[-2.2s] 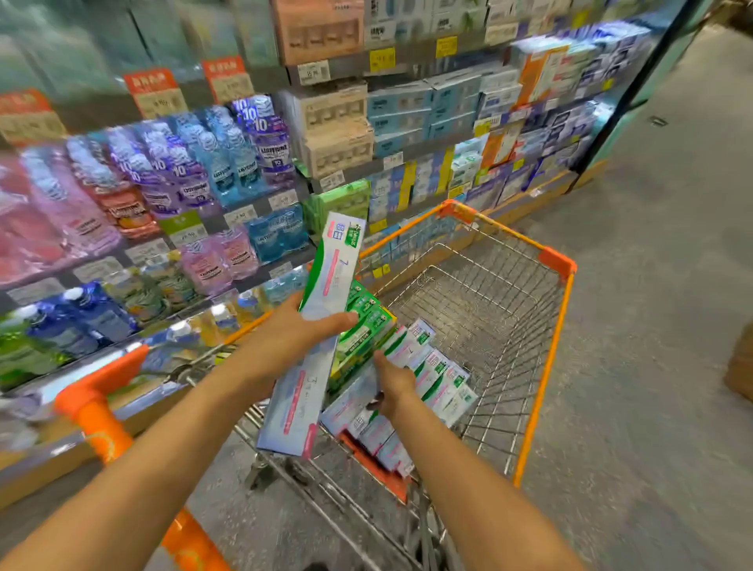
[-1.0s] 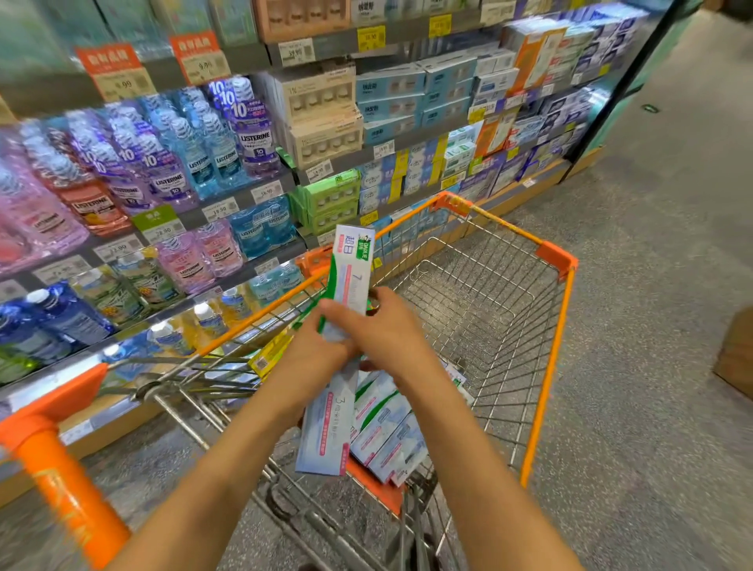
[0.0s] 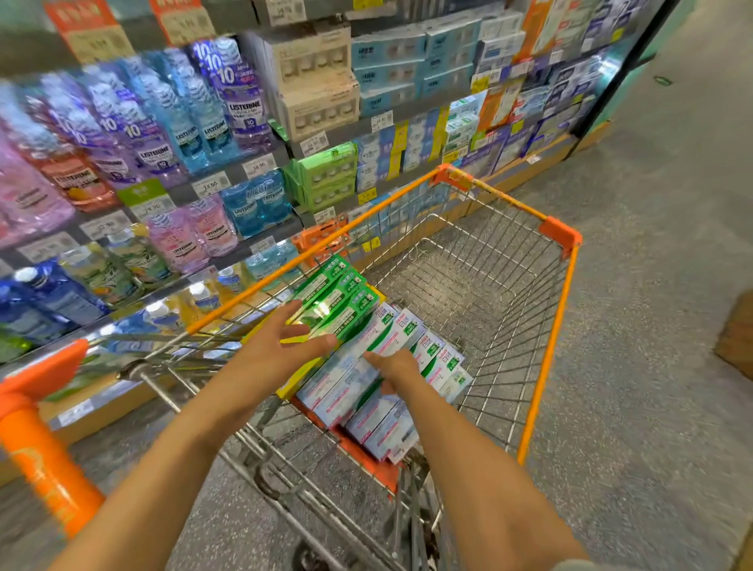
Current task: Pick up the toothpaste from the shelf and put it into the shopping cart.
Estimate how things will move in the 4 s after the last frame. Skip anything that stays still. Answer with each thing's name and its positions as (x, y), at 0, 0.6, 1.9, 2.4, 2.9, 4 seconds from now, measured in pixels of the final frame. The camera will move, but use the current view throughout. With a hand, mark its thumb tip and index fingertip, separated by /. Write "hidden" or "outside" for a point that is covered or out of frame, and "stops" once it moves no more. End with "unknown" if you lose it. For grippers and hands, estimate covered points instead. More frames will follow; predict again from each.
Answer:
left hand: (346, 333)/(308, 287) (438, 475)/(422, 369) outside outside outside outside
right hand: (366, 352)/(383, 366) (671, 569)/(729, 496) outside outside outside outside

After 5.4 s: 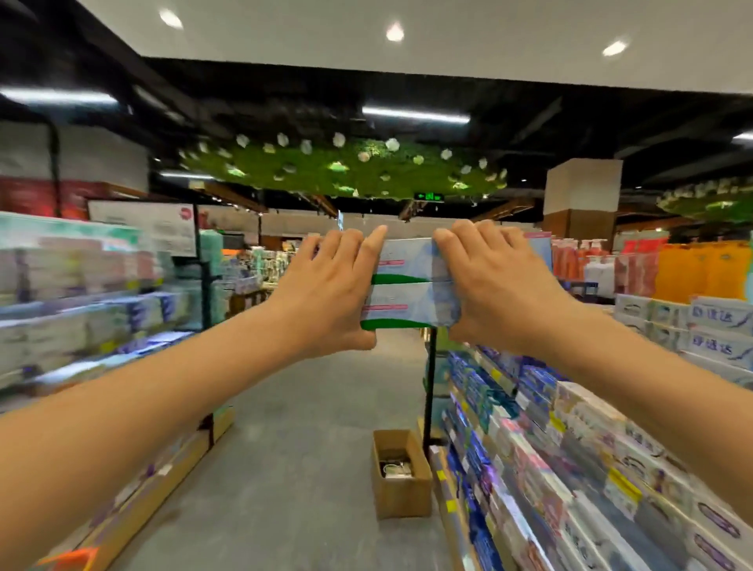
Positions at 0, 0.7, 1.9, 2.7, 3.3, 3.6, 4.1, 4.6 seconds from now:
pale blue Darlie toothpaste box: (412, 304) outside outside outside outside stops
pale blue Darlie toothpaste box: (418, 259) outside outside outside outside outside outside outside
left hand: (383, 331)/(384, 217) outside outside outside outside outside outside outside
right hand: (452, 331)/(443, 237) outside outside outside outside outside outside outside

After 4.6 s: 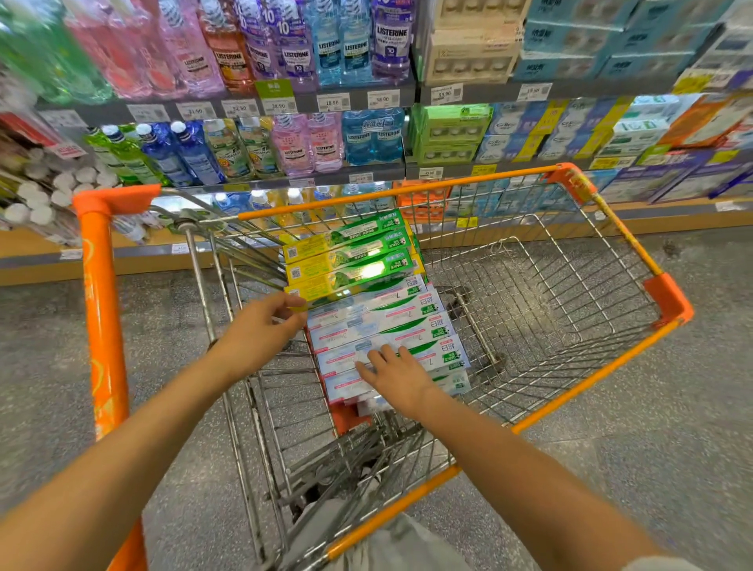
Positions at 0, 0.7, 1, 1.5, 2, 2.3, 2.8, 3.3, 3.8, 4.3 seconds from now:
left hand: (305, 308)/(308, 298) (344, 318)/(356, 282) (496, 564)/(517, 514) outside outside outside outside outside outside outside
right hand: (393, 381)/(360, 351) (523, 393)/(560, 343) outside unknown

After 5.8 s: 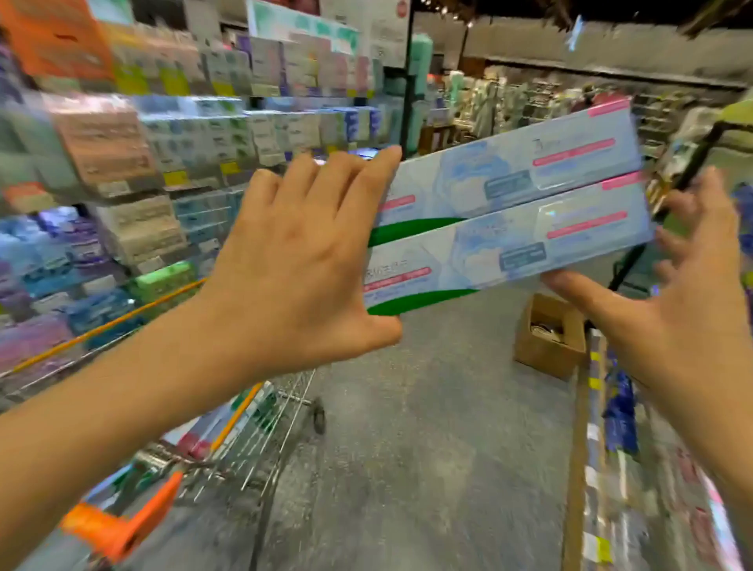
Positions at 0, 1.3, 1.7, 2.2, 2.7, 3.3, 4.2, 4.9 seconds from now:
pale blue Darlie toothpaste box: (471, 253) (156, 283) (105, 270) (154, 359) (152, 373) stops
pale blue Darlie toothpaste box: (465, 182) (110, 250) (57, 250) (9, 278) (37, 325) (88, 289) (136, 362) (107, 343)
left hand: (392, 307)/(368, 165) (143, 272)/(129, 259) (92, 264)/(81, 246) (44, 288)/(35, 274) (65, 333)/(60, 314) (120, 303)/(118, 283) (85, 330)/(85, 324) (148, 298)/(156, 282)
right hand: (532, 270)/(665, 172) (153, 252)/(161, 252) (82, 252)/(93, 245) (148, 380)/(121, 372) (141, 403)/(133, 394) (74, 282)/(112, 285) (150, 390)/(121, 387) (255, 308)/(255, 283)

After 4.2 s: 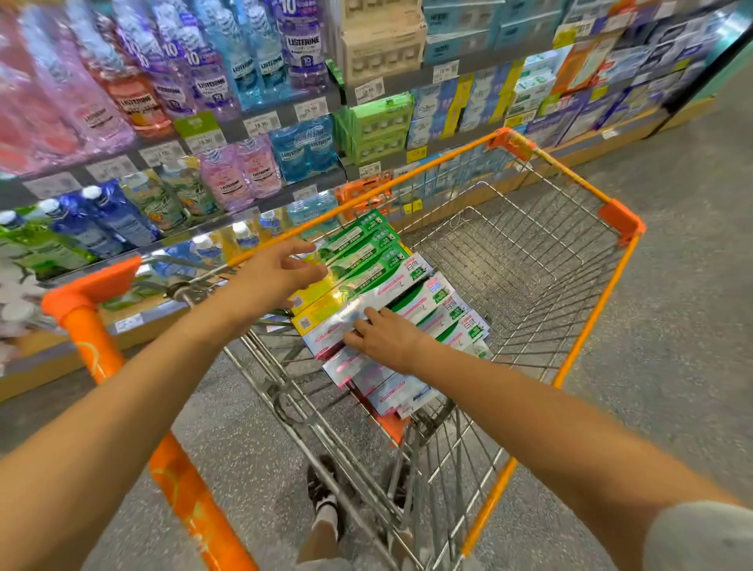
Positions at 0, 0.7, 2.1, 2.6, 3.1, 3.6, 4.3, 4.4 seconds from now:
pale blue Darlie toothpaste box: (367, 306) (373, 360) hidden hidden hidden hidden hidden hidden
left hand: (325, 266)/(321, 243) (461, 303)/(470, 250) outside outside outside outside outside unknown
right hand: (373, 343)/(342, 324) (701, 445)/(735, 383) outside outside outside outside unknown

